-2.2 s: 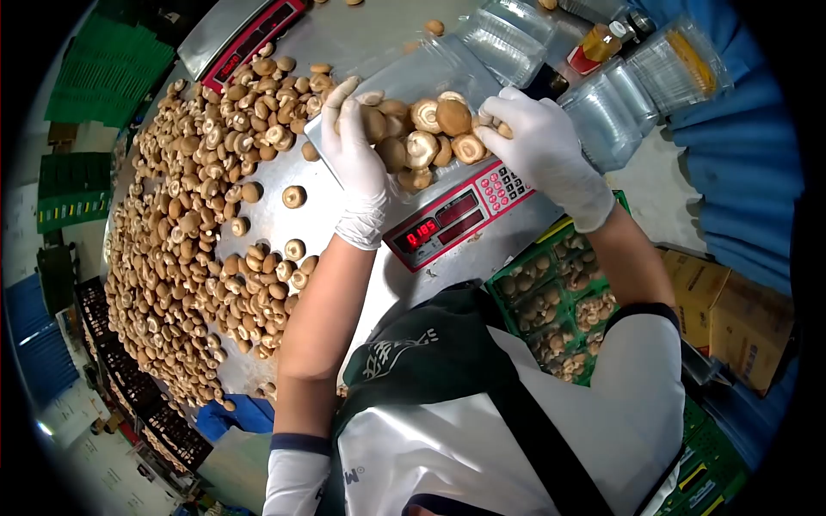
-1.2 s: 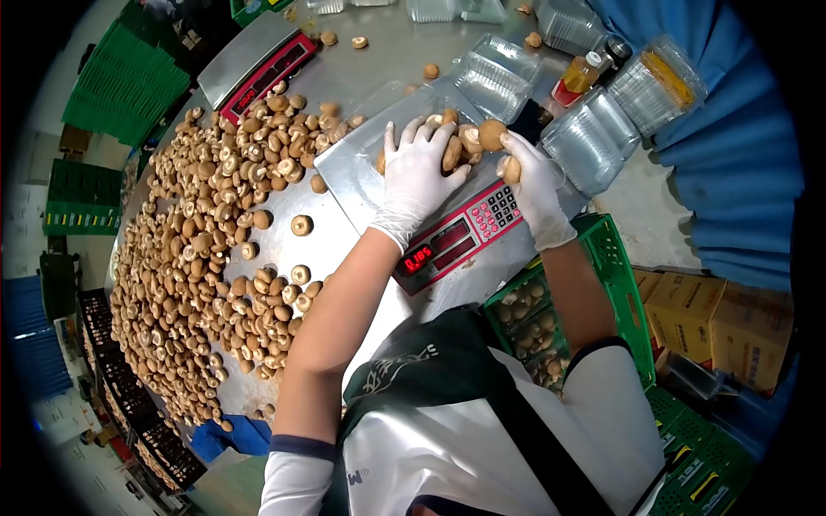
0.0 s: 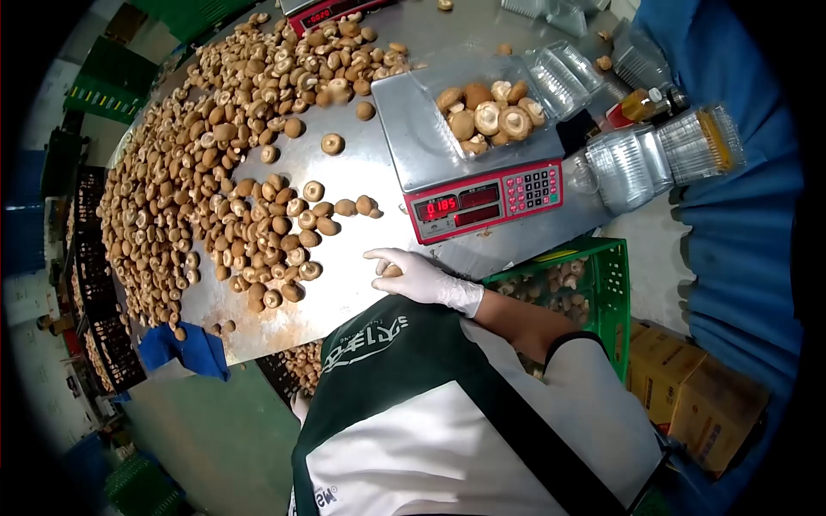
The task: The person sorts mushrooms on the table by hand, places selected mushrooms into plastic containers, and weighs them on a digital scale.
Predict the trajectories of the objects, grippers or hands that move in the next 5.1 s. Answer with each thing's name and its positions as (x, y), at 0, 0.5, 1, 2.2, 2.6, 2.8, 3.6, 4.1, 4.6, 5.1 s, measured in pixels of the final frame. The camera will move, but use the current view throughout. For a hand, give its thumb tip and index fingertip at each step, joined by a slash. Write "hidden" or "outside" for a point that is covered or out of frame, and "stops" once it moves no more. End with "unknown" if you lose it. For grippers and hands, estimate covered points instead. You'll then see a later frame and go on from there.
clear plastic clamshell of mushrooms: (487, 112) (487, 112) (483, 118) (483, 118) (478, 117) (459, 108) (573, 355) hidden hidden hidden
left hand: (304, 388)/(299, 382) (300, 353)/(299, 346) (293, 317)/(293, 306) (409, 43)/(424, 47) (451, 149)/(439, 130) (441, 144)/(438, 145) (519, 311)/(526, 309) (412, 301)/(414, 288) (324, 351)/(324, 343) (340, 311)/(336, 300)
right hand: (377, 281)/(368, 258) (370, 275)/(360, 256) (508, 133)/(512, 99) (589, 109)/(570, 98) (548, 124)/(543, 113) (533, 125)/(530, 115) (590, 366)/(594, 369) (614, 215)/(626, 207) (550, 94)/(552, 92) (533, 85)/(525, 91)

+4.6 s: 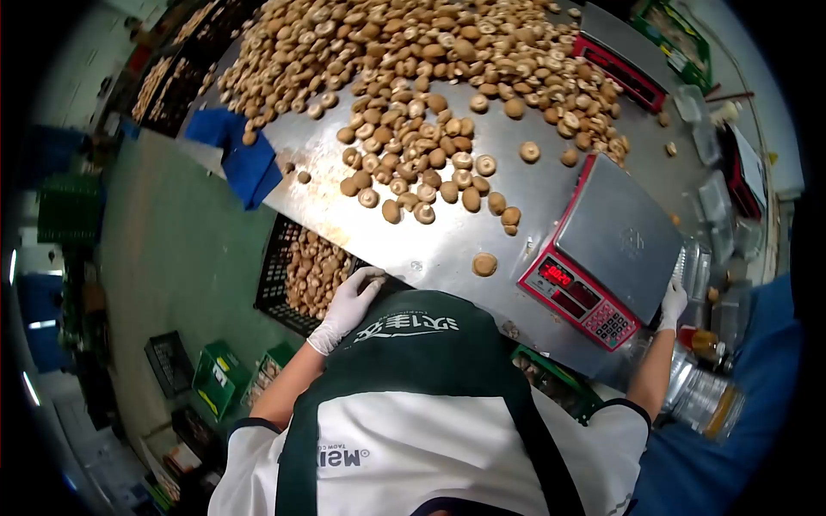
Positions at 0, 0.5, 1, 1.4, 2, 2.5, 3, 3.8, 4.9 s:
clear plastic clamshell container: (694, 268) (693, 276) (694, 257) (696, 263) (627, 234) (602, 239) hidden hidden hidden
brown shiitake mushroom: (484, 264) (484, 264) (485, 248) (489, 255) (610, 244) (601, 251) stops
left hand: (381, 282)/(383, 275) (428, 268)/(431, 257) (487, 268)/(495, 258) (490, 264)/(502, 242) (606, 253)/(623, 212) (363, 267)/(349, 239) (308, 251)/(296, 232) (268, 292)/(259, 283) (236, 270)/(239, 256)
right hand: (670, 278)/(671, 278) (669, 263)/(661, 261) (684, 263)/(687, 262) (715, 269)/(719, 274) (619, 287)/(631, 273) (472, 224)/(506, 197) (447, 161)/(463, 142) (281, 172)/(270, 166) (286, 169)/(278, 164)

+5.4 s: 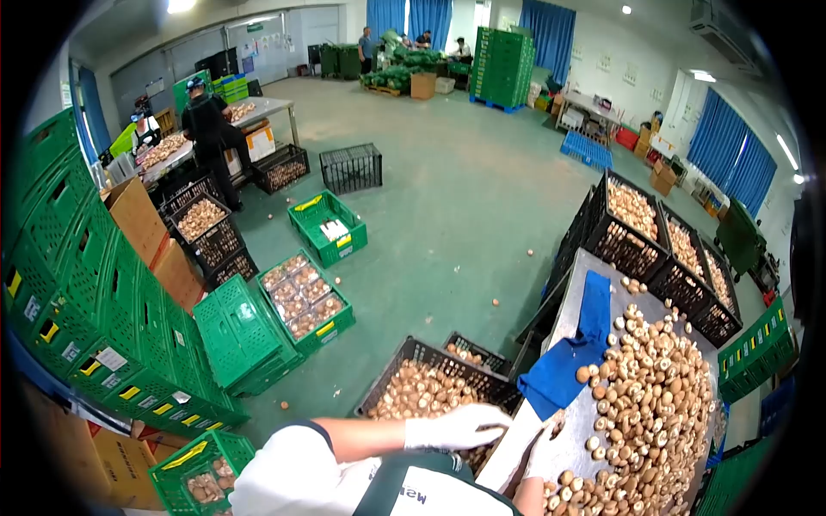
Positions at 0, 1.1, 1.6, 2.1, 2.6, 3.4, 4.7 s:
left hand: (500, 432)/(514, 424) outside outside/(589, 507) (498, 452)/(514, 433) (473, 456)/(492, 438) (480, 486)/(500, 474) (584, 455)/(590, 445)
right hand: (553, 427)/(561, 419) (560, 430)/(571, 426) (548, 432)/(555, 427) (552, 429)/(562, 422) (555, 428)/(565, 421) (543, 465)/(547, 463) (604, 479)/(610, 475)

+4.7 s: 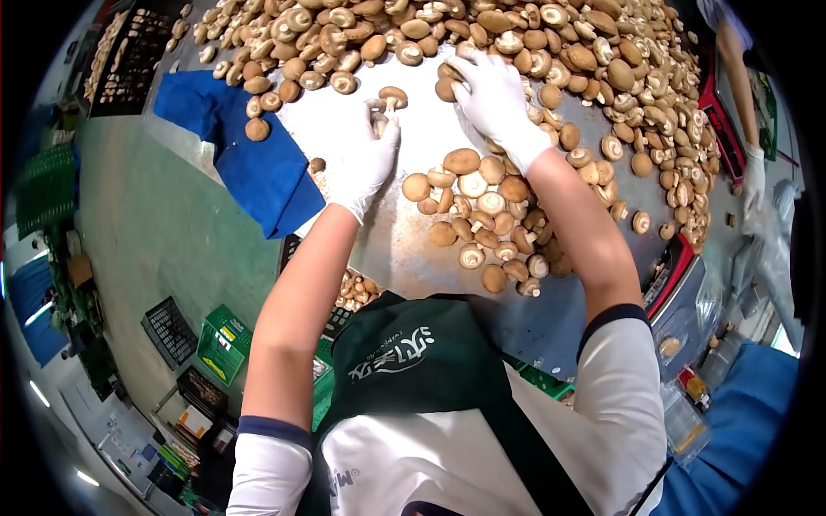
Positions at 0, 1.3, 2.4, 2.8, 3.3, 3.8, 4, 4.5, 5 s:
large shiitake mushroom: hidden hidden (433, 141) (422, 145) (526, 292) (483, 288) (465, 252) (461, 216) (474, 225)
tan shiitake mushroom: (392, 98) (380, 210) hidden hidden (382, 281) (450, 288) (420, 252) (425, 257) (424, 257)
left hand: (395, 122)/(378, 105) (376, 207)/(384, 183) (429, 236)/(393, 192) (415, 239)/(365, 197) (389, 289)/(389, 260) (458, 291)/(461, 257) (440, 259)/(430, 225) (448, 258)/(432, 218) (435, 231)/(441, 224)
right hand: (457, 85)/(453, 70) (587, 179)/(590, 160) (461, 141)/(461, 116) (427, 165)/(426, 154) (513, 293)/(529, 266) (469, 284)/(490, 249) (450, 257)/(462, 217) (467, 236)/(463, 221) (485, 235)/(475, 226)

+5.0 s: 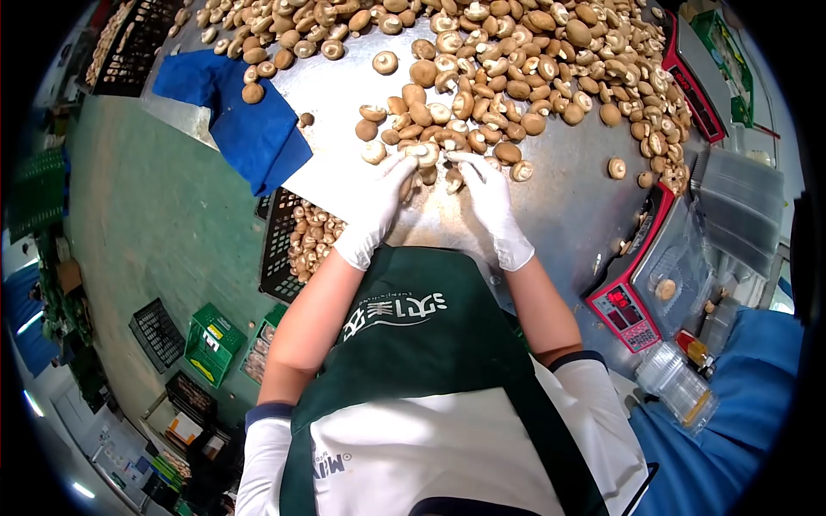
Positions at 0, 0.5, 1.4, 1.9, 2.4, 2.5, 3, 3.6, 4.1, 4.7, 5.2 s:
large shiitake mushroom: (452, 160) (454, 169) (470, 206) (686, 281) (672, 312) stops
tan shiitake mushroom: (405, 188) (408, 206) hidden hidden hidden hidden hidden hidden hidden hidden hidden
handful of shiitake mushrooms: hidden hidden hidden hidden hidden hidden hidden hidden (518, 48) (460, 37) (397, 76)
left hand: (414, 160)/(420, 159) (398, 180)/(425, 182) (417, 194)/(437, 200) (409, 194)/(418, 186) (393, 179)/(355, 140) (396, 159)/(356, 122) (421, 157)/(412, 126) (402, 201)/(378, 156) (403, 205)/(378, 159) (404, 204)/(377, 160) (356, 139)/(359, 117)
right hand: (462, 166)/(452, 160) (457, 175)/(456, 161) (489, 201)/(467, 203) (685, 292)/(696, 284) (629, 177)/(636, 160) (600, 134)/(608, 124) (533, 103)/(538, 96) (480, 60)/(490, 43) (539, 31)/(511, 29) (458, 38)/(459, 31) (390, 96)/(389, 87)

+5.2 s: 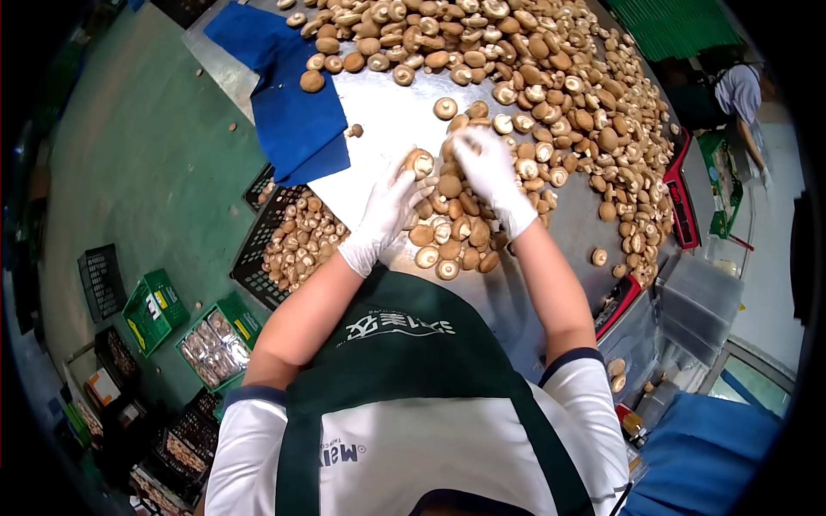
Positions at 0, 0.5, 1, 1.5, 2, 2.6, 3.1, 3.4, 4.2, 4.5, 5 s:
handful of shiitake mushrooms: (465, 130) (470, 115) (491, 207) (642, 369) (629, 368) stops
white-stemmed shiitake mushroom: (419, 164) (363, 196) hidden hidden hidden hidden hidden hidden hidden hidden hidden
pale shiitake mushroom: hidden hidden hidden hidden hidden (444, 148) (442, 148) (430, 136) (418, 198) (424, 253) hidden
broad brown shiitake mushroom: hidden hidden hidden hidden hidden hidden (513, 137) (524, 167) (531, 227) (490, 231) (411, 259)
left hand: (412, 172)/(415, 151) (357, 210)/(357, 180) (306, 266)/(281, 243) (396, 246)/(395, 213) (428, 278)/(422, 217) (430, 214)/(422, 175) (449, 152)/(434, 136) (418, 128)/(426, 131) (402, 185)/(422, 186) (415, 241)/(434, 237) (399, 266)/(407, 262)
right hand: (453, 146)/(453, 136) (476, 116)/(476, 105) (520, 181)/(491, 176) (648, 366)/(655, 355) (591, 301)/(616, 287) (505, 210)/(528, 181) (513, 147)/(515, 127) (520, 178)/(532, 157) (531, 239)/(545, 216) (492, 241)/(505, 210) (422, 263)/(411, 237)

